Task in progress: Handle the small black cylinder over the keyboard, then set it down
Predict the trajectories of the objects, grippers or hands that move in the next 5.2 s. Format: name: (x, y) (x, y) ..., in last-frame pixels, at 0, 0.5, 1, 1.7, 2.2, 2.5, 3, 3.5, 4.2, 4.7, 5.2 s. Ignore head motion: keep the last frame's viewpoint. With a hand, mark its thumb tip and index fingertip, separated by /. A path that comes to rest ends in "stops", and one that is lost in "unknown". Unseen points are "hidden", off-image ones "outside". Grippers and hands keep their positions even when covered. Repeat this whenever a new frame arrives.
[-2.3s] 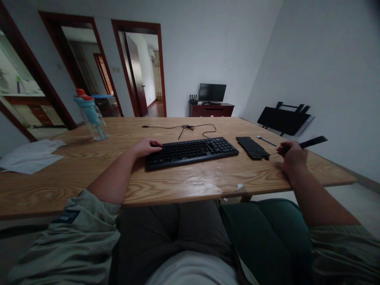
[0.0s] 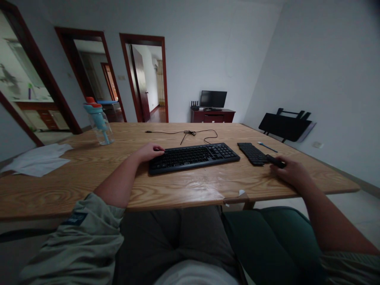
small black cylindrical keycap puller: (275, 162) (275, 162) (273, 163) (277, 159) (273, 161) (273, 161) (276, 159) (212, 116) (179, 139) (178, 141) (174, 143)
left hand: (166, 153)/(165, 153) (165, 153)/(165, 153) (166, 153)/(165, 153) (165, 153)/(165, 153) (166, 153)/(164, 153) (166, 154)/(165, 153) (163, 152)/(163, 149) (156, 152)/(157, 150) (164, 155)/(166, 154) stops
right hand: (272, 166)/(272, 163) (271, 167)/(271, 162) (269, 168)/(268, 165) (272, 165)/(271, 160) (268, 166)/(267, 163) (267, 166)/(267, 162) (270, 164)/(272, 161) (199, 116)/(197, 127) (168, 141)/(173, 149) (169, 144)/(174, 150) (166, 148)/(168, 150)

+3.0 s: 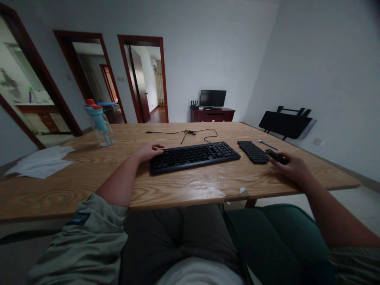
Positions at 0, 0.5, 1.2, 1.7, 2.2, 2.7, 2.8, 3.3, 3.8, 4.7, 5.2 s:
small black cylindrical keycap puller: (277, 157) (212, 115) (179, 139) (179, 141) (174, 143) (173, 140) (173, 139) (168, 137) (168, 135) (164, 134) (159, 136)
right hand: (271, 162)/(272, 159) (198, 115)/(197, 127) (169, 141)/(173, 149) (170, 144)/(175, 150) (167, 148)/(169, 150) (167, 146)/(170, 149) (166, 145)/(169, 148) (163, 144)/(165, 147) (160, 136)/(161, 142) (160, 137)/(160, 143) (156, 138)/(157, 143)

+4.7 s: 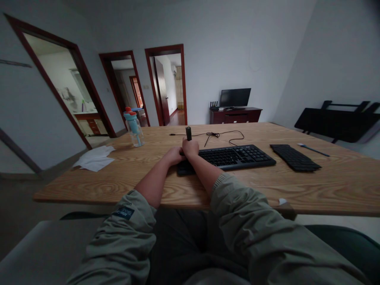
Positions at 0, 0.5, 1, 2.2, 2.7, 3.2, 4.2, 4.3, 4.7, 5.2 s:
small black cylindrical keycap puller: (189, 135) (184, 137) hidden (374, 138) (368, 150) (366, 155) (323, 160) (324, 161) (326, 160) (323, 161)
black keycap: hidden hidden hidden hidden (326, 172) (319, 170) (317, 169) stops

